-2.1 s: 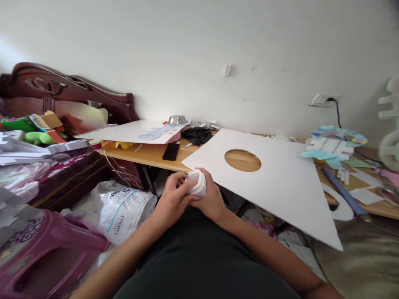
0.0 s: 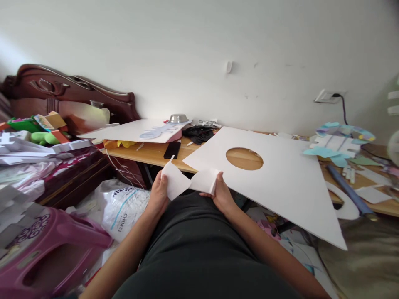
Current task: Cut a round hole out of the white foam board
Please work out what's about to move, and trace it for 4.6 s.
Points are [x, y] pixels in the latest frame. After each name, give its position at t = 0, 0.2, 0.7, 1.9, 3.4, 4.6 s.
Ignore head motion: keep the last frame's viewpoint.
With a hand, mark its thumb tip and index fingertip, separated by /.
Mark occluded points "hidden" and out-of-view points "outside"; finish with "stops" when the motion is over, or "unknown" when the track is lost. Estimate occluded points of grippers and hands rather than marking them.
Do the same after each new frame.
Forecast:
white foam half-circle with a thin sliver: [175, 180] [171, 180] [173, 180] [183, 175] [193, 182] [204, 175]
white foam half-circle: [204, 181] [204, 178] [209, 184] [190, 177] [198, 192] [205, 179]
left hand: [166, 175]/[170, 170] [172, 179]/[172, 172] [176, 182]/[172, 174] [191, 188]/[176, 162] [190, 203]/[189, 178] [197, 183]/[197, 173]
right hand: [220, 172]/[206, 175] [219, 173]/[206, 171] [215, 176]/[211, 177] [192, 181]/[191, 177] [212, 179]/[209, 160] [209, 179]/[210, 173]

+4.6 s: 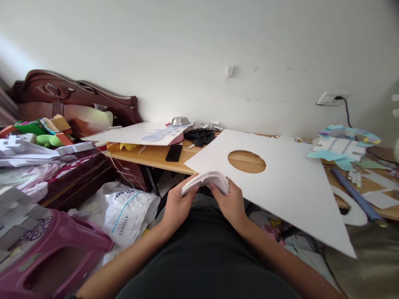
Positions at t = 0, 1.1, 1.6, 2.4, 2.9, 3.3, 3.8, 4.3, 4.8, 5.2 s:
white foam half-circle with a thin sliver: [206, 178] [194, 180] [201, 194] [201, 188] [201, 196] stops
white foam half-circle: [207, 182] [203, 190] [198, 214] [201, 212] [191, 228] [194, 225] [191, 229] [187, 228] stops
left hand: [199, 186]/[199, 176] [180, 188]/[184, 179] [191, 194]/[199, 186] [188, 175]/[194, 178] [196, 180]/[196, 187] [199, 181]/[196, 190] [201, 183]/[197, 191] [201, 183]/[195, 190] [197, 183]/[193, 190] [198, 182]/[192, 189]
right hand: [211, 182]/[212, 176] [212, 180]/[205, 180] [201, 187]/[195, 179] [196, 190]/[203, 186] [194, 193]/[199, 186] [196, 193]/[201, 189] [197, 194]/[204, 191] stops

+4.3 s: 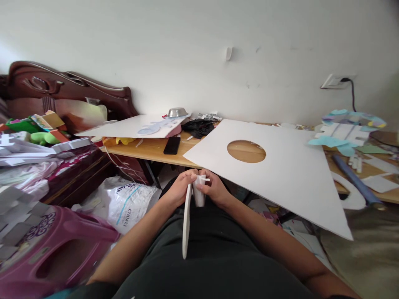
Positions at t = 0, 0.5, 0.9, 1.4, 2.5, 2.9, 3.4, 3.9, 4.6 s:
white foam half-circle with a thin sliver: [199, 190] [199, 190] [199, 189] [198, 189] [206, 178] [207, 171] [204, 172] [205, 173] [209, 168]
white foam half-circle: [186, 220] [184, 219] [184, 218] [187, 220] [183, 217] [188, 222] [195, 218] [198, 220] [192, 218]
left hand: [198, 175]/[193, 182] [195, 175]/[191, 182] [195, 174]/[190, 182] [198, 178]/[188, 181] [192, 176]/[190, 159] [204, 167]/[202, 159] [202, 171]/[197, 162] [206, 173]/[202, 167] [199, 174]/[195, 163]
right hand: [195, 186]/[203, 182] [196, 187]/[202, 181] [198, 185]/[202, 181] [193, 189]/[199, 182] [197, 183]/[209, 173] [199, 178]/[209, 165] [199, 177]/[212, 155] [206, 173]/[203, 166] [222, 172]/[240, 159]

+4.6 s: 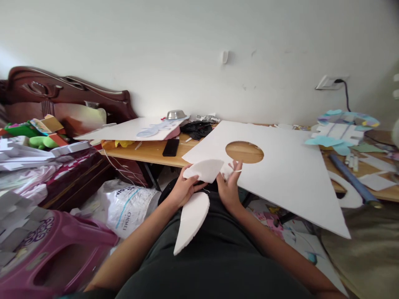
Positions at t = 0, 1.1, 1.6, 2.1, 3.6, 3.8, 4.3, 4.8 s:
white foam half-circle with a thin sliver: [208, 170] hidden hidden [205, 137] stops
black smartphone: [171, 148] [173, 137] [175, 140] [192, 127] [197, 129] [196, 128] [196, 130] [196, 132]
left hand: [198, 176]/[194, 166] [176, 144]/[175, 142] [182, 141]/[178, 136] [195, 122]/[187, 121] [188, 123]/[191, 124] [187, 121]/[191, 124] [188, 122]/[191, 124] [192, 125]/[191, 125]

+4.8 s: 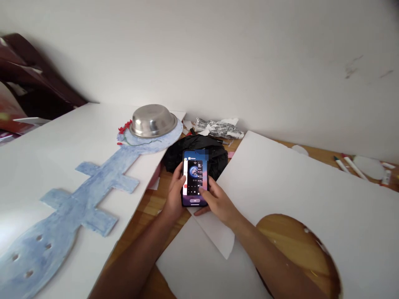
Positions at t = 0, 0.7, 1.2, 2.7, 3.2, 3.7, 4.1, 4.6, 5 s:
black smartphone: [195, 178] [194, 178] [195, 178] [152, 235] stops
left hand: [186, 174]/[184, 162] [185, 174]/[184, 162] [186, 174]/[185, 163] outside outside unknown

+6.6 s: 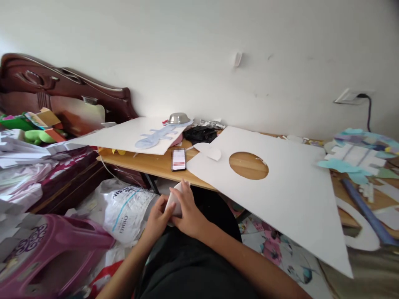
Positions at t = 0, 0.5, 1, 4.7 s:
white foam half-circle: [176, 200] [170, 217] [173, 212] [166, 199]
left hand: [174, 202]/[173, 203] [178, 231]/[173, 222] [178, 224]/[176, 212] unknown
right hand: [171, 216]/[171, 189] [164, 225]/[167, 200] [168, 216]/[168, 203] [166, 182]/[163, 188]

